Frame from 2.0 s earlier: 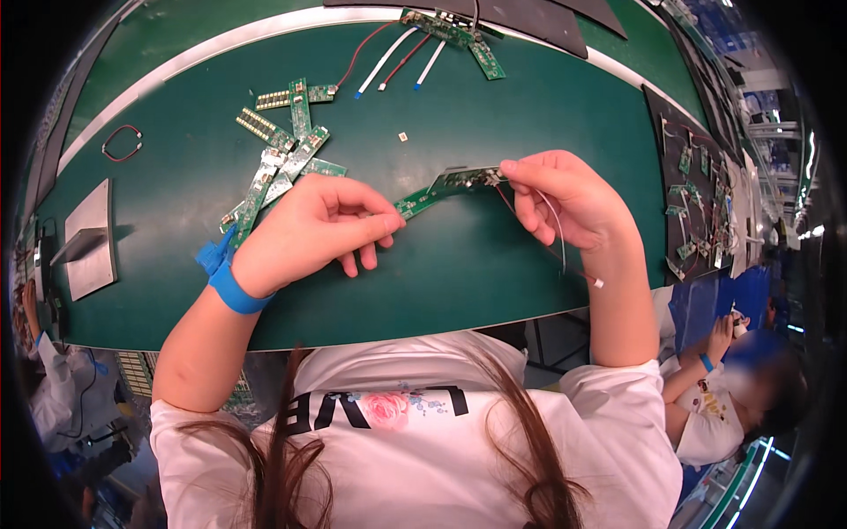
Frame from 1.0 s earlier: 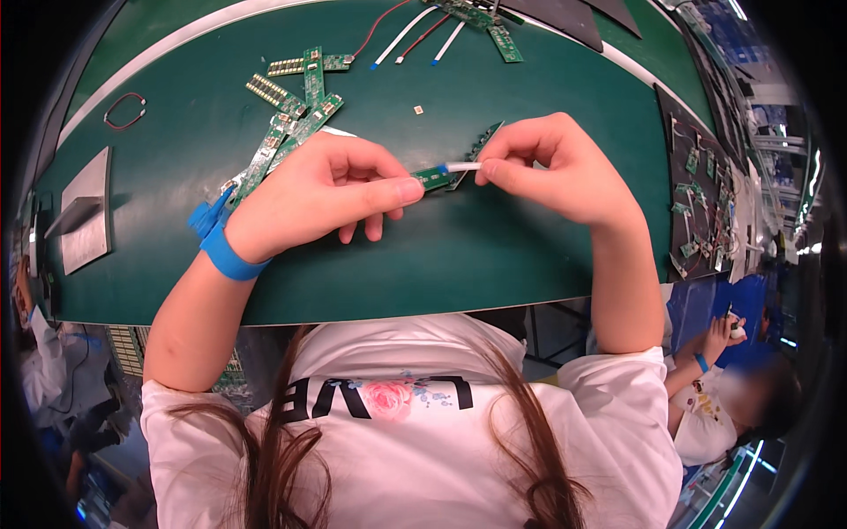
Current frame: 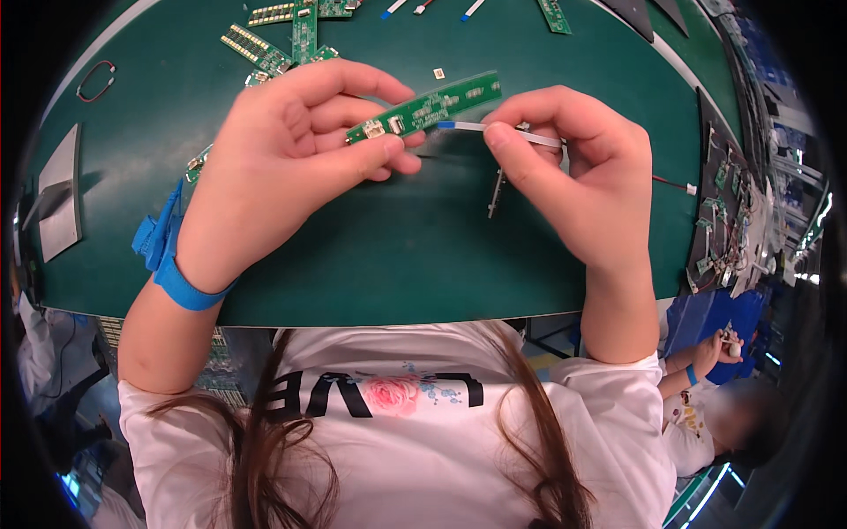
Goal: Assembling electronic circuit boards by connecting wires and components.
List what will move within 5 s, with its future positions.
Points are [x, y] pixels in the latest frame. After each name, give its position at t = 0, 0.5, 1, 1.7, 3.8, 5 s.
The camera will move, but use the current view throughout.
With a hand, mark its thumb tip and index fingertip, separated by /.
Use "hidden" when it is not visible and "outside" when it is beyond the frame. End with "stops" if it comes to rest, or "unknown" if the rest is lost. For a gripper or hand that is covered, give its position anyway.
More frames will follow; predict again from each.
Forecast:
narrow green LED circuit board: [426, 108] [413, 128] [415, 131] [413, 129] [397, 110] [666, 136]
green circuit board with ribbon cable and wires: [499, 185] hidden hidden hidden [512, 174] [676, 214]
narrow green LED circuit board: [220, 139] [220, 139] [220, 139] [220, 139] [220, 139] [208, 115]
left hand: [393, 139]/[408, 92] [387, 134]/[409, 105] [390, 141]/[411, 112] [386, 143]/[410, 107] [371, 139]/[411, 64] [244, 113]/[242, 90]
right hand: [493, 138]/[492, 125] [480, 139]/[481, 131] [473, 145]/[472, 138] [460, 148]/[461, 134] [471, 136]/[473, 110] [695, 141]/[717, 141]

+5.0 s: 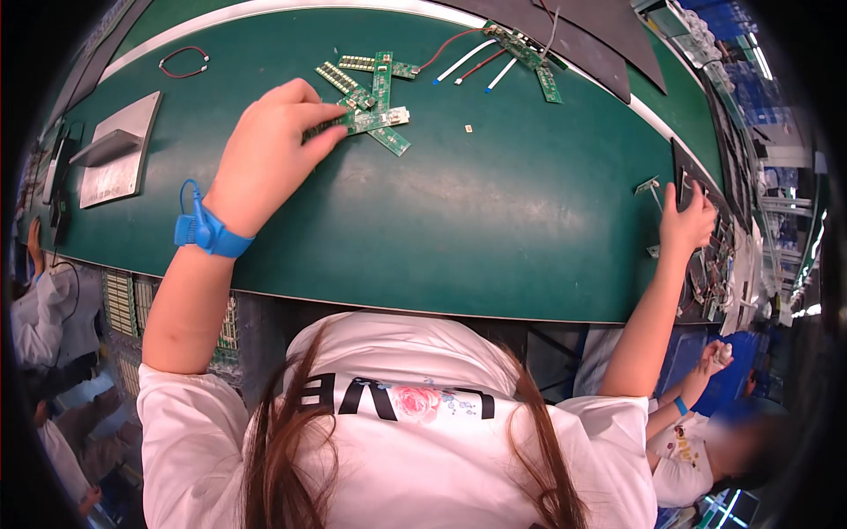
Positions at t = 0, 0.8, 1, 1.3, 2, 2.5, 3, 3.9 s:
narrow green LED circuit board: [322, 122] [529, 129] [516, 138] [476, 194] [465, 185] [467, 188] [476, 155] [460, 163]
green circuit board with ribbon cable and wires: [547, 81] [547, 81] [547, 81] [547, 81] [548, 83] [581, 154] [557, 163] [508, 185]
left hand: [335, 132]/[334, 114] [451, 200]/[474, 161] [456, 159]/[488, 120] [425, 212]/[445, 199] [423, 207]/[424, 192] [428, 211]/[433, 194] [445, 164]/[456, 139] [432, 174]/[445, 161]
right hand: [669, 185]/[689, 183] [516, 125]/[479, 137] [519, 141]/[488, 164] [473, 195]/[460, 222] [549, 28]/[537, 31] [620, 92]/[610, 95] [512, 169]/[508, 174] [489, 201]/[492, 194]

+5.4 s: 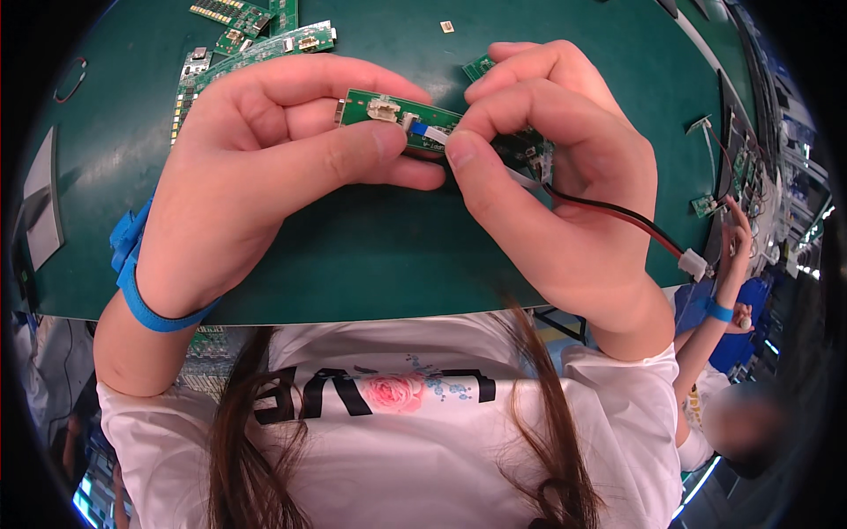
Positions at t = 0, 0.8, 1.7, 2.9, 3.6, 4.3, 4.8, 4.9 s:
narrow green LED circuit board: [413, 122] [399, 94] [369, 74] [444, 102] [725, 115] stops
green circuit board with ribbon cable and wires: [513, 140] [528, 140] [508, 249] [525, 237] [770, 275] stops
narrow green LED circuit board: [269, 52] [269, 52] [269, 52] [269, 52] [372, 106] [390, 232] [416, 213] [426, 184]
left hand: [378, 140]/[413, 98] [390, 116]/[411, 81] [368, 113]/[397, 51] [411, 130]/[447, 43] [318, 24]/outside [331, 265]/[376, 243] [339, 259]/[351, 238] [368, 234]/[380, 194]
right hand: [455, 147]/[455, 150] [459, 123]/[460, 113] [477, 120]/[436, 82] [497, 101]/[501, 87] [595, 128]/[564, 76] [419, 265]/[467, 306] [427, 144]/[435, 161] outside

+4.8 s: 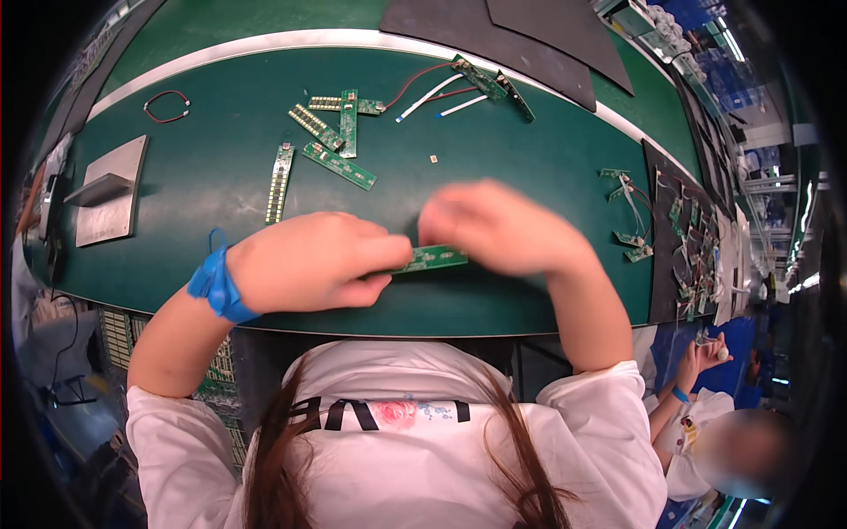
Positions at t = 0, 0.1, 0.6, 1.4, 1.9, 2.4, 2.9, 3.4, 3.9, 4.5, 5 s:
narrow green LED circuit board: [421, 259] [426, 244] [448, 254] [459, 222] [465, 204] [471, 189] [466, 185] [456, 193] [416, 204] [426, 200] [431, 195]
green circuit board with ribbon cable and wires: [478, 77] [478, 77] hidden hidden hidden hidden hidden hidden [460, 200] [468, 208] [467, 224]
left hand: [376, 283]/[385, 270] [393, 271]/[401, 250] [424, 269]/[431, 250] [448, 240]/[456, 225] [457, 208]/[468, 198] [460, 201]/[466, 192] [455, 194]/[461, 183] [451, 199]/[457, 187] [429, 216]/[426, 210] [415, 208]/[425, 182] [411, 203]/[423, 179]
right hand: [427, 222]/[431, 236] [465, 121]/[456, 120] [436, 94]/[434, 90] [547, 95]/[544, 93] [516, 167]/[518, 169] [496, 179]/[507, 180] [488, 186]/[490, 187] [498, 178]/[495, 182] [458, 210]/[461, 208] [457, 201]/[458, 200] [478, 204]/[474, 201]

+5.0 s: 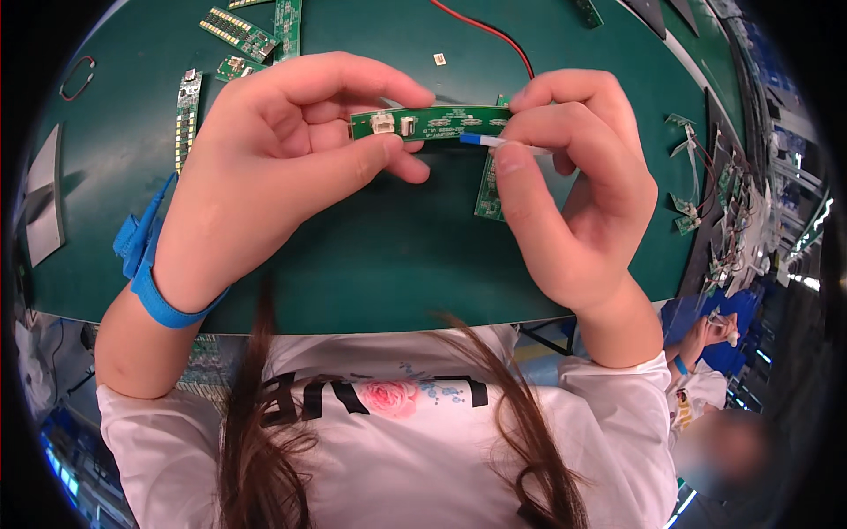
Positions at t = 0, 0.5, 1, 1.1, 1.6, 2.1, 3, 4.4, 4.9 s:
narrow green LED circuit board: [433, 123] [438, 120] [427, 133] [426, 137] [435, 142] [437, 144] [435, 149] [374, 43] [420, 87]
green circuit board with ribbon cable and wires: [492, 175] [500, 173] [498, 169] [492, 202] [492, 195] [489, 200] [485, 205] [478, 219] [479, 219]
left hand: [392, 143]/[418, 96] [391, 141]/[411, 99] [394, 142]/[419, 106] [393, 146]/[418, 109] [397, 154]/[423, 115] [398, 156]/[428, 119] [400, 167]/[431, 122] [381, 85]/[405, 42] [382, 131]/[424, 41]
right hand: [518, 147]/[513, 142] [527, 158]/[528, 152] [506, 158]/[493, 151] [503, 159]/[492, 139] [503, 170]/[507, 161] [487, 174]/[490, 168] [476, 179]/[482, 171] [476, 112]/[469, 100] [487, 133]/[494, 100]

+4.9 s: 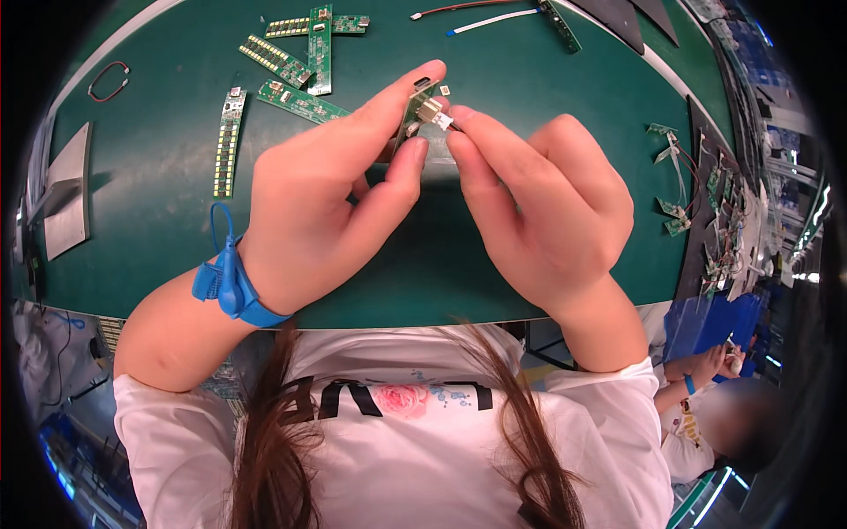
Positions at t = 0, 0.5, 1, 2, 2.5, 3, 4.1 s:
narrow green LED circuit board: [416, 112] [426, 129] [634, 115] [653, 119] stops
green circuit board with ribbon cable and wires: [466, 217] [468, 219] [645, 203] [669, 214] stops
narrow green LED circuit board: [228, 142] [228, 142] [228, 142] [407, 232] [402, 229] [429, 170] [417, 142]
green circuit board with ribbon cable and wires: [560, 24] [560, 24] [560, 24] [560, 24] [560, 24] outside hidden
left hand: [387, 149]/[418, 75] [419, 172]/[437, 87] [224, 120]/[207, 89] [351, 294]/[369, 276] [350, 292]/[361, 275] [412, 202]/[429, 197] [410, 159]/[404, 185]
right hand: [471, 148]/[471, 120] [457, 151]/[458, 131] [668, 115]/[666, 121] [417, 249]/[411, 237] [404, 243]/[399, 230] [515, 17]/[509, 10] [446, 158]/[445, 151]

